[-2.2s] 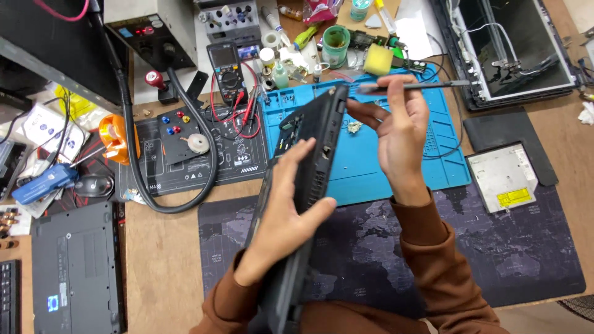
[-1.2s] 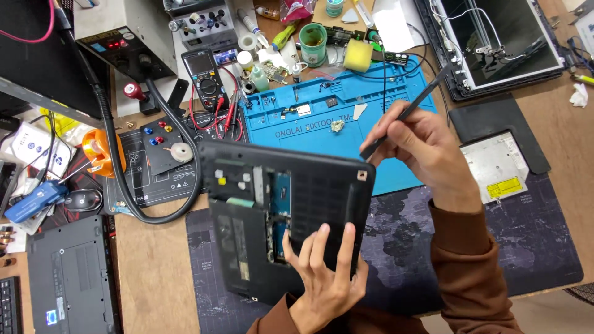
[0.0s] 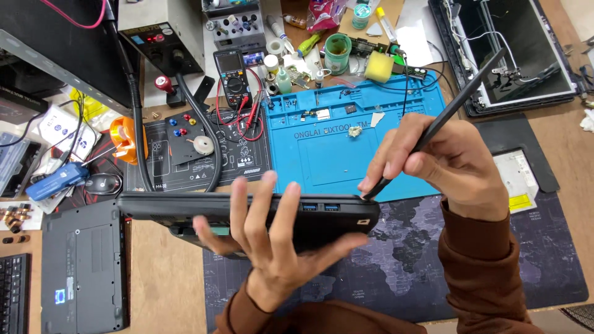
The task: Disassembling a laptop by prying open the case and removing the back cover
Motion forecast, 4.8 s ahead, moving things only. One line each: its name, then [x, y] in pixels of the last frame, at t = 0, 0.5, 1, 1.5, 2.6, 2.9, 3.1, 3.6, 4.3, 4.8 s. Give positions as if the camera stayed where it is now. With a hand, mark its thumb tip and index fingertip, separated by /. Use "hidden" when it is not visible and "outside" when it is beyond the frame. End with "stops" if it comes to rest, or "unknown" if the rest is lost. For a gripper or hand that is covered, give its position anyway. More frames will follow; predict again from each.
black laptop: [249, 218] [260, 208] [263, 203] [278, 218] [284, 224] [284, 225] [282, 225] [277, 203] [320, 197] [321, 201]
black vented laptop bottom cover: [255, 232] [262, 220] [263, 214] [277, 222] [283, 224] [283, 225] [281, 225] [277, 203] [320, 197] [321, 201]
thin dark pry tool: [434, 124] [432, 96] [400, 84] [362, 113] [365, 126] [379, 136] [372, 149] [419, 144] stops
left hand: [371, 238]/[293, 189] [345, 203]/[295, 169] [345, 193]/[298, 161] [347, 184]/[308, 157] [346, 173]/[323, 160] [343, 173]/[324, 160] [340, 169]/[321, 157] [327, 135]/[311, 124] [261, 133]/[253, 138] [239, 177]/[239, 163]
right hand: [408, 160]/[391, 174] [401, 133]/[385, 146] [374, 123]/[360, 132] [351, 130]/[344, 139] [347, 153]/[347, 150] [361, 150]/[358, 145] [363, 165]/[373, 149] [325, 249]/[322, 241] [402, 170]/[408, 158] [382, 140]/[384, 127]

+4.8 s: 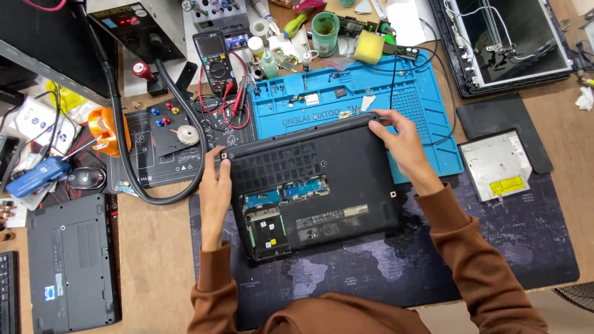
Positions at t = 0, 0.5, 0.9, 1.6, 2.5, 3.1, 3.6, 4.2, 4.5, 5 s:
black laptop: [311, 187] [283, 200] [307, 189] [311, 168] [307, 170] [302, 168] [306, 167] [292, 172] stops
black vented laptop bottom cover: [311, 187] [283, 201] [310, 189] [312, 170] stops
left hand: [225, 165]/[225, 150] [197, 179]/[201, 177] [224, 163]/[225, 158] [252, 157]/[224, 143] [315, 165]/[309, 112] [312, 164]/[305, 114] [313, 162]/[305, 112] [258, 175]/[232, 138] [239, 176]/[223, 148] [237, 176]/[219, 148]
right hand: [372, 122]/[374, 109] [346, 139]/[349, 129] [366, 121]/[369, 113] [354, 121]/[359, 104] [348, 114]/[362, 102] [367, 138]/[370, 142] [388, 143]/[379, 131] [386, 147]/[389, 130] [395, 143]/[390, 127] [398, 141]/[384, 122]

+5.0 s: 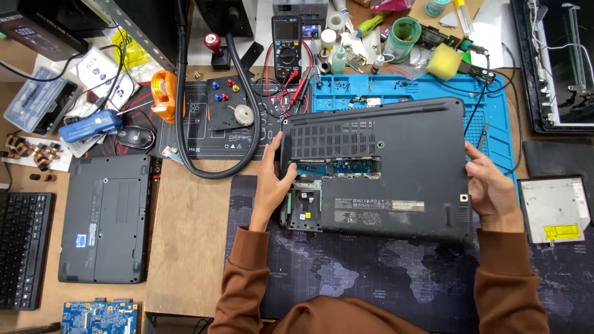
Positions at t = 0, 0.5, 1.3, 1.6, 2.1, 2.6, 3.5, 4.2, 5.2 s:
black vented laptop bottom cover: [373, 171] [373, 166] [347, 164] [345, 170] [344, 172] stops
left hand: [292, 165]/[280, 134] [288, 164]/[279, 133] [254, 159]/[246, 132] [259, 155]/[253, 129] [263, 164]/[255, 139] [268, 165]/[266, 144] [266, 169]/[255, 142] [273, 161]/[272, 138] [467, 188]/[475, 173]
right hand: [470, 164]/[454, 141] [475, 162]/[454, 130] [429, 160]/[430, 147] [421, 171]/[427, 157] [418, 168]/[424, 157] [421, 169]/[425, 160] [426, 170]/[426, 159] [444, 176]/[444, 160] outside

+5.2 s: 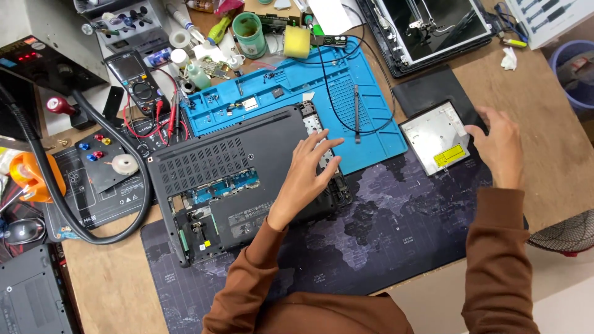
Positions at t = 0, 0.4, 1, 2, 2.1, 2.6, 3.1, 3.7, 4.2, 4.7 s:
black L-shaped access panel: [436, 90] [454, 91] [357, 115] [201, 208] stops
left hand: [338, 159]/[344, 142] [331, 161]/[338, 142] [203, 202]/[209, 182] [192, 264]/[164, 239] [196, 265]/[166, 239] [197, 262]/[169, 236] [193, 257]/[183, 235] [195, 255]/[189, 240] [188, 258]/[184, 243] [192, 255]/[188, 245]
right hand: [468, 127]/[478, 109] [480, 126]/[494, 102] [380, 134]/[386, 99] [222, 206]/[208, 183] [220, 208]/[207, 184] [217, 205]/[212, 185] [217, 206]/[211, 185] [214, 206]/[208, 186] stops

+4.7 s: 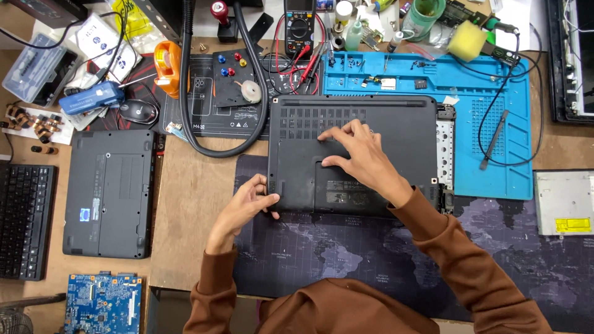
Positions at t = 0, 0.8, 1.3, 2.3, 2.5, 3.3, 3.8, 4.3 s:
left hand: [279, 199]/[276, 189] [313, 164]/[276, 127] [319, 178]/[284, 132] [321, 188]/[289, 133] [319, 170]/[282, 133] [319, 163]/[287, 134] [318, 168]/[291, 141] [284, 151]/[278, 142]

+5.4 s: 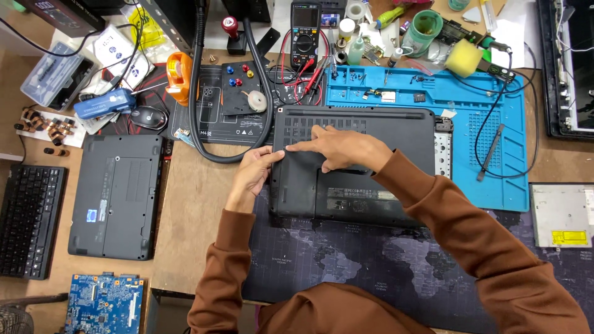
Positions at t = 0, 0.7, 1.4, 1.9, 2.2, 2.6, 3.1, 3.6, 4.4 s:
left hand: [287, 153]/[283, 152] [284, 152]/[283, 150] [303, 164]/[295, 143] [315, 202]/[278, 167] [316, 204]/[278, 164] [317, 204]/[278, 165] [286, 174]/[277, 162] [282, 176]/[279, 168] [281, 192]/[276, 186]
right hand: [326, 172]/[295, 150] [325, 171]/[320, 137] [343, 176]/[345, 145] [322, 168]/[324, 147] [321, 169]/[322, 148] [312, 175]/[315, 149] stops

